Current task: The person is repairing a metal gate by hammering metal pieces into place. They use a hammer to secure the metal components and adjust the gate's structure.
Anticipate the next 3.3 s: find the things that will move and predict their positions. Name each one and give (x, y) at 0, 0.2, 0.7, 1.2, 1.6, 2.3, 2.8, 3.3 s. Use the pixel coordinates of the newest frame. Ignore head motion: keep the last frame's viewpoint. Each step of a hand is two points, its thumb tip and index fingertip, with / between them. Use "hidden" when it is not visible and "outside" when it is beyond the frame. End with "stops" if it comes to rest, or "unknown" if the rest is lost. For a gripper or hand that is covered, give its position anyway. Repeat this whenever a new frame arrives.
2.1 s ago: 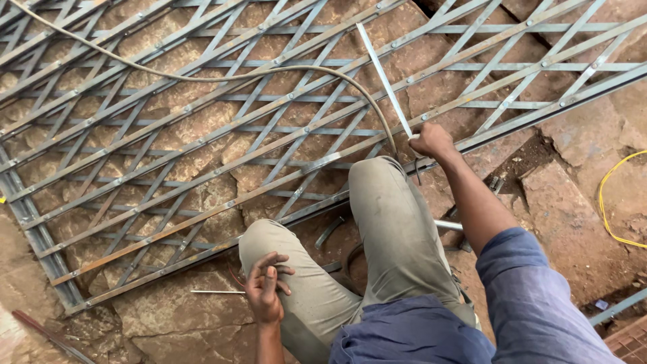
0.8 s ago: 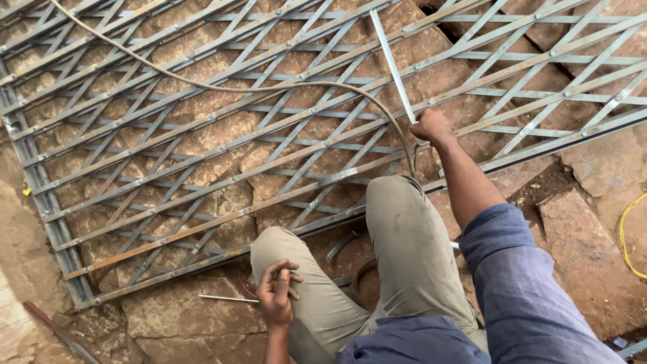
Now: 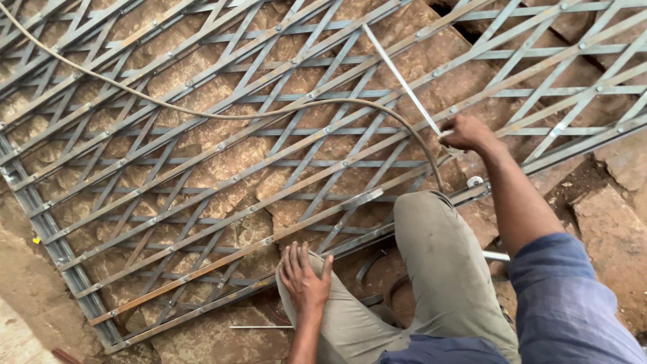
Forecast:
tape measure: (447, 138) (446, 135) (423, 110) (418, 103) (407, 87) (393, 91) (356, 215) (378, 250)
right hand: (445, 141)/(443, 134) (442, 137)/(442, 128) (423, 110)/(423, 104) (417, 104)/(417, 97) (406, 79)/(406, 74) (390, 90)/(392, 81) (356, 220)/(346, 205) (373, 257)/(364, 237)

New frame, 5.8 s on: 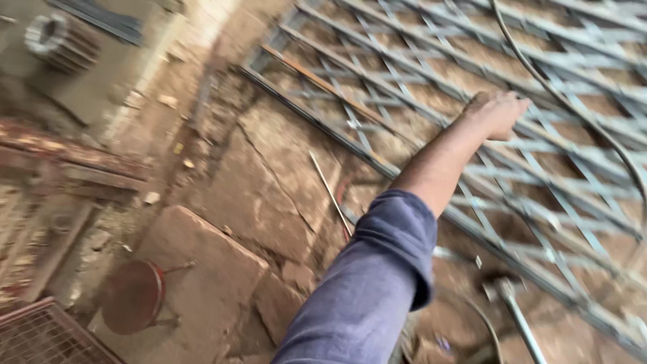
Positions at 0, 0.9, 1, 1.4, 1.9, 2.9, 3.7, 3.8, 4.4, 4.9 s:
long flat grey metal strip: (392, 233) (392, 233) (392, 233) (392, 233) (392, 233) (392, 233) (392, 233) (392, 233) (388, 236) (399, 131)
left hand: (502, 141)/(517, 119) (420, 196)/(424, 160) (419, 191)/(422, 156) (406, 181)/(413, 158) (408, 185)/(414, 162) (419, 213)/(431, 184) (409, 223)/(418, 206) (410, 244)/(416, 229) (390, 241)/(397, 234) (402, 150)/(404, 144)

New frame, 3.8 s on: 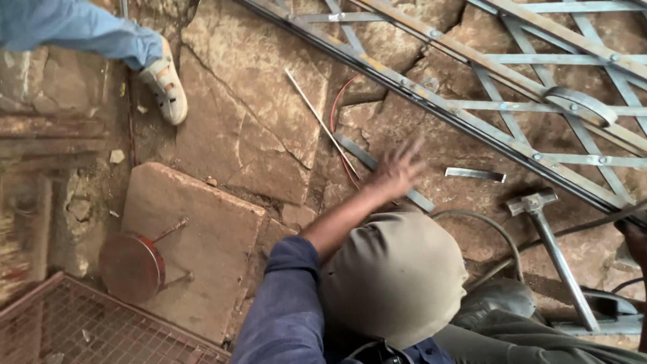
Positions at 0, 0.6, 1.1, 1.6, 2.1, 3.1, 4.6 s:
long flat grey metal strip: (372, 165) (392, 181) (398, 68) (391, 58) (376, 54) (430, 82) (411, 215)
left hand: (416, 179)/(422, 162) (394, 179)/(400, 170) (403, 84)/(405, 74) (395, 71)/(397, 60) (393, 66)/(383, 60) (424, 89)/(415, 87) (397, 175)/(394, 159)
right hand: (597, 215)/(619, 210) (606, 220)/(638, 213) (623, 225)/outside (623, 227)/outside (624, 228)/outside (615, 227)/(645, 221) outside

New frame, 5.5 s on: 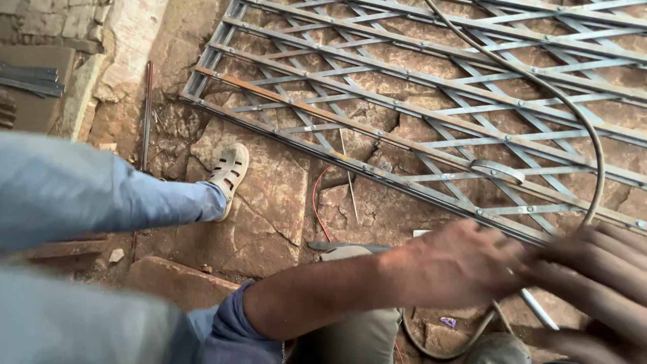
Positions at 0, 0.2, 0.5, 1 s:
left hand: (510, 294)/(520, 280) (506, 295)/(515, 263) (486, 286)/(496, 279) (481, 294)/(484, 281)
right hand: (539, 338)/(528, 244) (470, 328)/(448, 234) (469, 313)/(452, 214) (469, 313)/(452, 212)

